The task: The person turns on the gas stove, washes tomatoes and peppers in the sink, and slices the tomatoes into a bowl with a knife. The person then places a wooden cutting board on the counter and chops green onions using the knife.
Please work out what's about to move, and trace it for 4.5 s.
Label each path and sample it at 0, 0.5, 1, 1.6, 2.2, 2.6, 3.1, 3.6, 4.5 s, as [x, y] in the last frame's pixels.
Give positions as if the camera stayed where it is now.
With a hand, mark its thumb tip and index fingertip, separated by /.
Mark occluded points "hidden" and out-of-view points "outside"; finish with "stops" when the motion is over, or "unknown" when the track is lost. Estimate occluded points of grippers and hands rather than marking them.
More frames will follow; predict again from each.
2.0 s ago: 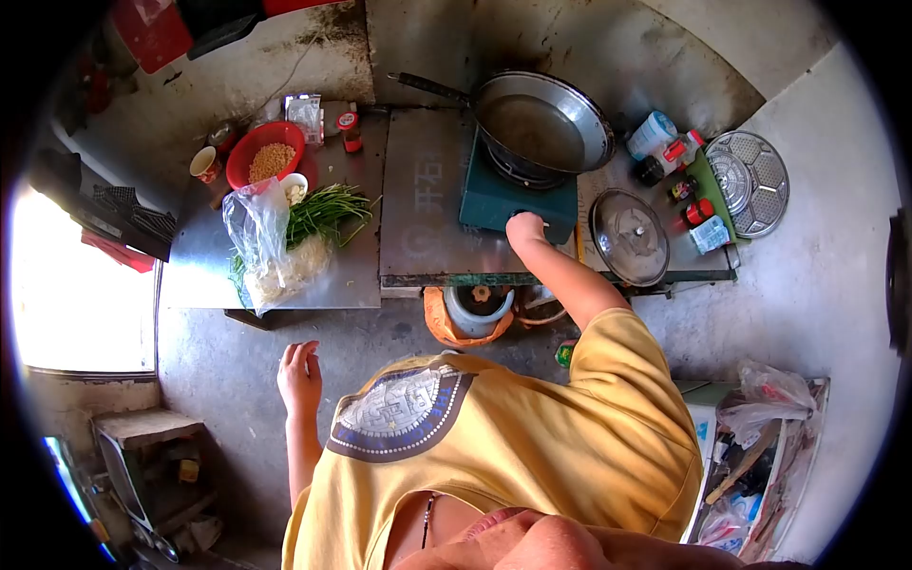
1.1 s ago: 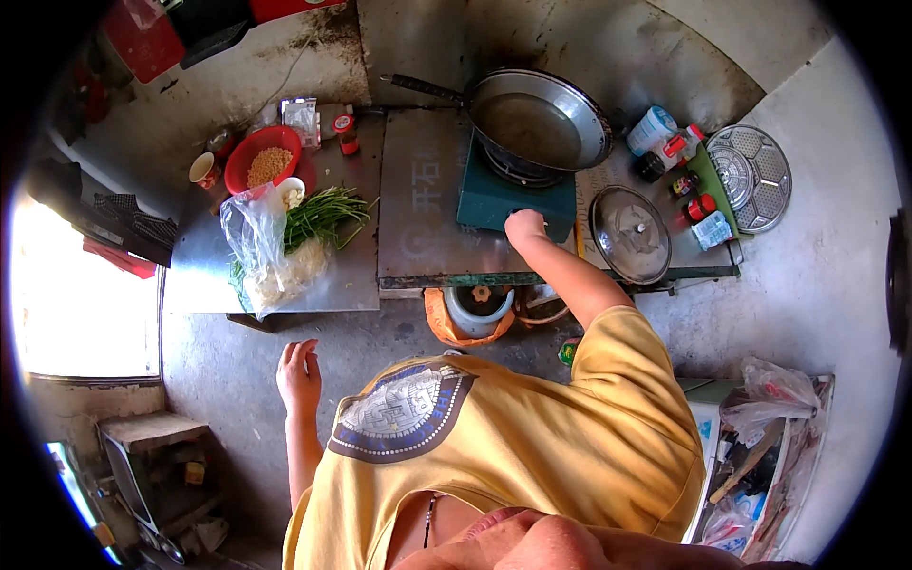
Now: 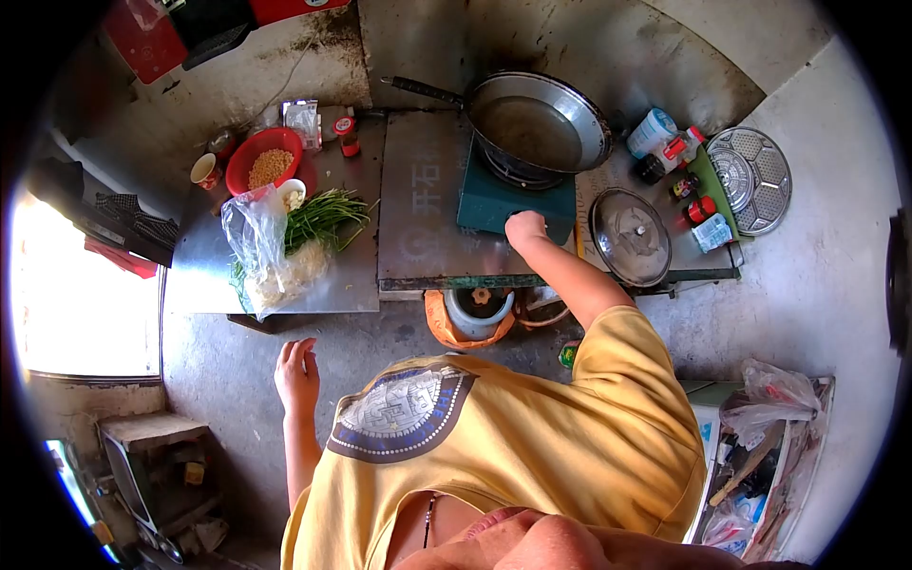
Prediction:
left hand: [307, 354]/[310, 343] [306, 353]/[309, 342] [310, 353]/[314, 342] [290, 355]/[294, 344] [283, 357]/[288, 347] [279, 363]/[283, 353] [286, 348]/[290, 338] [286, 343]/[291, 333] [269, 300]/[246, 286]
right hand: [518, 230]/[518, 232] [518, 229]/[518, 231] [516, 220]/[524, 233] [512, 222]/[525, 232] [516, 227]/[518, 230] [513, 221]/[517, 238] [519, 224]/[521, 228] [513, 223]/[515, 239] [467, 319]/[470, 319]

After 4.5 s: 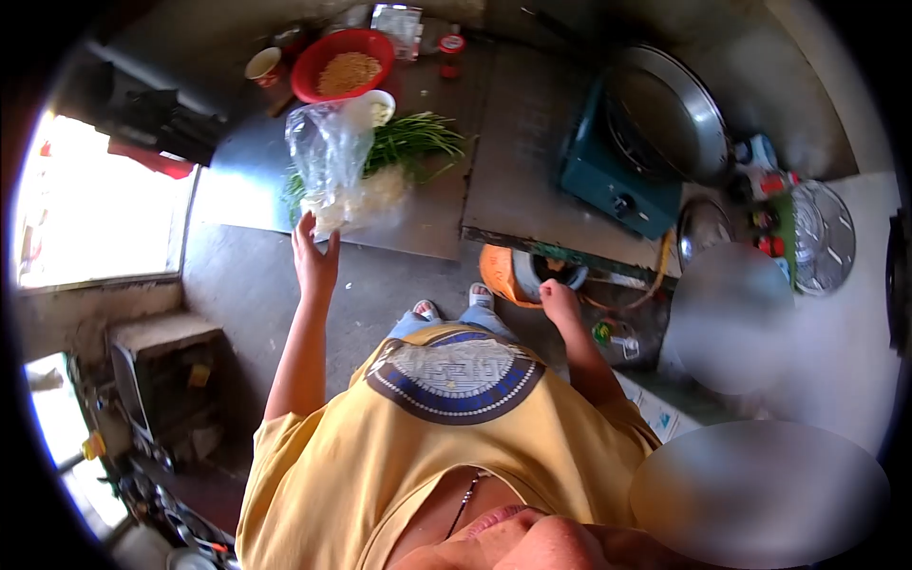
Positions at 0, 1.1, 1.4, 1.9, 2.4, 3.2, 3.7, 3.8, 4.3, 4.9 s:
round metal wok lid: [704, 231] [704, 231] [704, 231] [704, 231] [704, 231] [704, 231] [704, 231] [709, 249] [718, 246] [691, 108]
left hand: [335, 233]/[308, 212] [322, 163]/[265, 136] [313, 198]/[273, 167] [336, 241]/[318, 214] [343, 238]/[327, 210] [325, 243]/[308, 217] [370, 230]/[363, 199] [391, 232]/[385, 200] [425, 254]/[423, 219] [410, 293]/[394, 262]
right hand: [542, 288]/[544, 288] [560, 252]/[560, 251] [620, 210]/[628, 220] [623, 210]/[621, 214] [616, 212]/[617, 210] [620, 214]/[618, 218] [694, 242]/[698, 233] [707, 247]/[714, 239] [732, 245]/[732, 241] [715, 89]/[707, 85]

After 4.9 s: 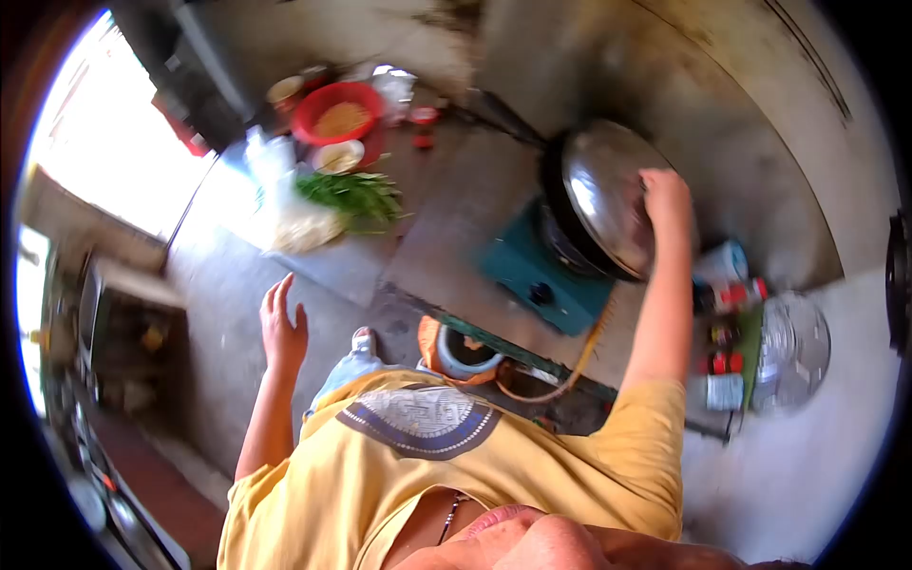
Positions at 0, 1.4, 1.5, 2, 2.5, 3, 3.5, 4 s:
clear plastic bag of noodles: [285, 207] [328, 183] [355, 166] [338, 135] [338, 135] hidden hidden hidden
round metal wok lid: [621, 197] [289, 119] [289, 119] [289, 119] hidden hidden hidden hidden
left hand: [296, 308]/[288, 277] [209, 248]/[212, 235] [214, 246]/[217, 234] [135, 244]/[152, 224] [90, 333]/[95, 310] [79, 383]/[79, 364] [67, 372]/[68, 361] [72, 333]/[73, 325]
right hand: [651, 176]/[646, 172] [328, 156]/[337, 153] [361, 134]/[369, 136] [207, 164]/[209, 168] [104, 256]/[101, 286] [85, 290]/[89, 304] [62, 311]/[63, 310] [60, 316]/[58, 311]

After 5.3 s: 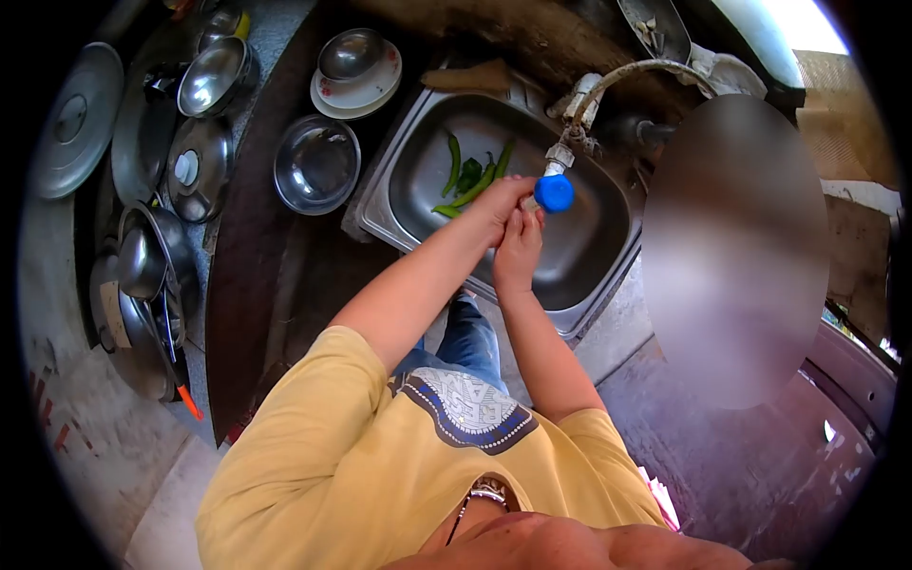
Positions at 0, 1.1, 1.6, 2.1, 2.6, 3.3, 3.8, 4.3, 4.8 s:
red tomato: [485, 203] [485, 203] [485, 203] [485, 203] [484, 204] [485, 224] [485, 239] [495, 234] [490, 226]
left hand: [536, 181]/[540, 194] [508, 178]/[539, 182] [502, 180]/[524, 190] [493, 205]/[499, 214] [457, 202]/[459, 208] [488, 201]/[492, 200] [478, 218]/[479, 208] [212, 111]/[231, 115] [279, 135]/[284, 138]
right hand: [512, 216]/[515, 202] [550, 215]/[557, 175] [527, 201]/[519, 196] [481, 230]/[483, 208] [477, 219]/[480, 192] [479, 210]/[473, 201] [487, 216]/[488, 215] [508, 211]/[496, 212] [512, 207]/[480, 209]

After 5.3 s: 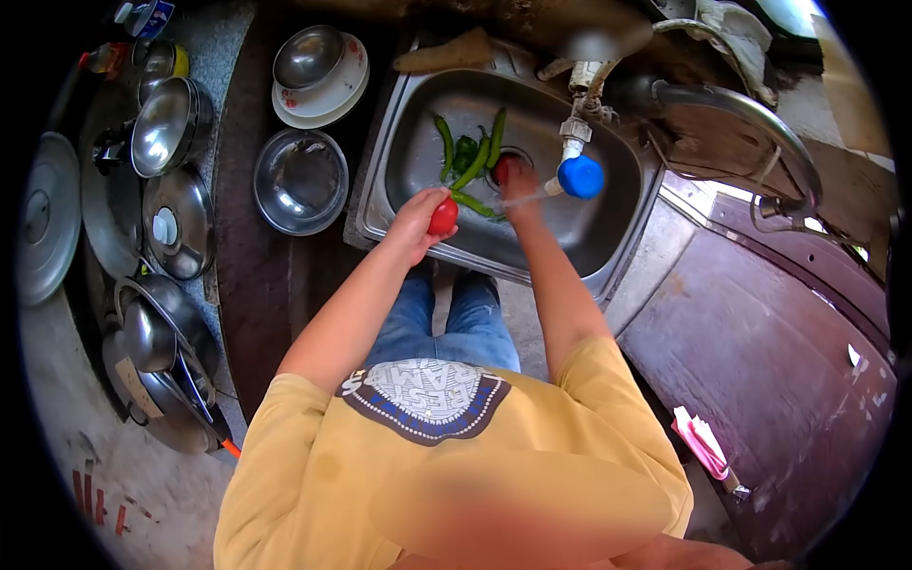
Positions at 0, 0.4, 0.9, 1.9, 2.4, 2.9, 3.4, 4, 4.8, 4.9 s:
red tomato: [442, 215] [441, 201] [464, 208] [452, 192] [481, 203] [471, 193] [456, 187] [458, 190] [447, 182] [447, 182]
red tomato: [507, 170] [502, 186] [513, 207] [544, 224] [539, 226] [542, 235] [545, 242] [517, 216] [504, 214] [501, 210]
left hand: [445, 191]/[447, 191] [455, 194]/[446, 187] [452, 181]/[472, 189] [466, 206]/[451, 174] [472, 179]/[493, 191] [488, 188]/[478, 180] [470, 202]/[457, 175] [472, 197]/[447, 175] [502, 183]/[512, 188] [499, 184]/[503, 184]
right hand: [502, 178]/[508, 161] [517, 179]/[503, 173] [534, 185]/[517, 181] [564, 204]/[533, 204] [556, 205]/[539, 205] [553, 213]/[542, 214] [555, 222]/[547, 219] [518, 214]/[518, 199] [543, 198]/[539, 181] [579, 200]/[584, 173]

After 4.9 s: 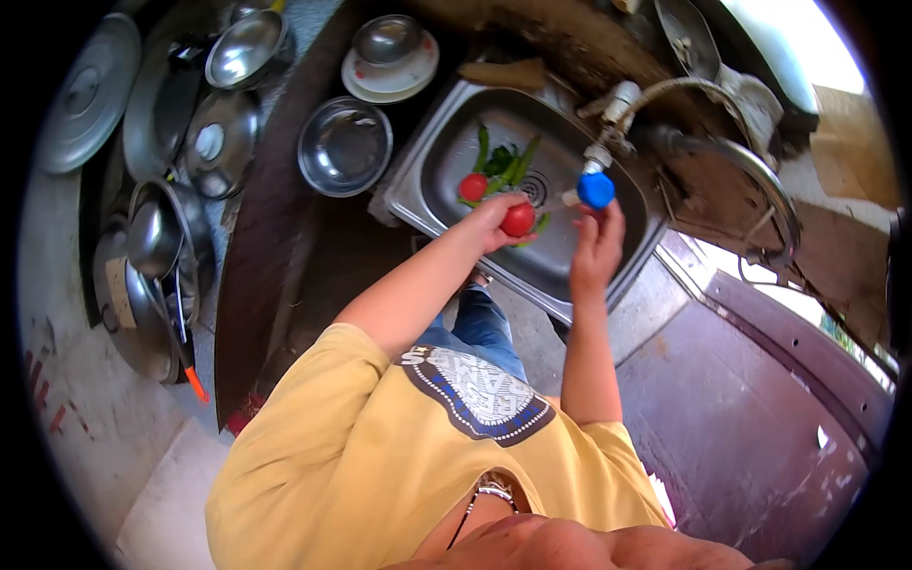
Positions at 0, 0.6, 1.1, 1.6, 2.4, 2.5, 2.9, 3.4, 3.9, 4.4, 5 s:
red tomato: [517, 219] [398, 197] [339, 210] [338, 249] [343, 284] [290, 212] [241, 108] [243, 133] [476, 210] [465, 266] [525, 321]
wide steel basin: [345, 147] [345, 147] [350, 147] [390, 179] [451, 208] [487, 205] [574, 216] stops
small steel bowl: [247, 50] [247, 50] [247, 50] [247, 50] [247, 50] [247, 50] [257, 50] [301, 65] [533, 192] [538, 257] [553, 452]
left hand: [523, 194]/[525, 196] [389, 163]/[401, 172] [334, 188]/[337, 190] [338, 212]/[331, 192] [358, 234]/[356, 221] [280, 157]/[291, 170] [238, 81]/[239, 82] [251, 89]/[248, 57] [500, 188]/[496, 172] [491, 253]/[493, 261] [559, 319]/[554, 328]
right hand: [590, 215]/[599, 195] [599, 201]/[594, 191] [511, 227]/[504, 225] [584, 252]/[575, 247] [487, 257]/[476, 250] [510, 255]/[499, 249] [564, 245]/[555, 244] [586, 184]/[616, 185] [590, 211]/[604, 183] [577, 264]/[568, 265] [537, 457]/[544, 444]

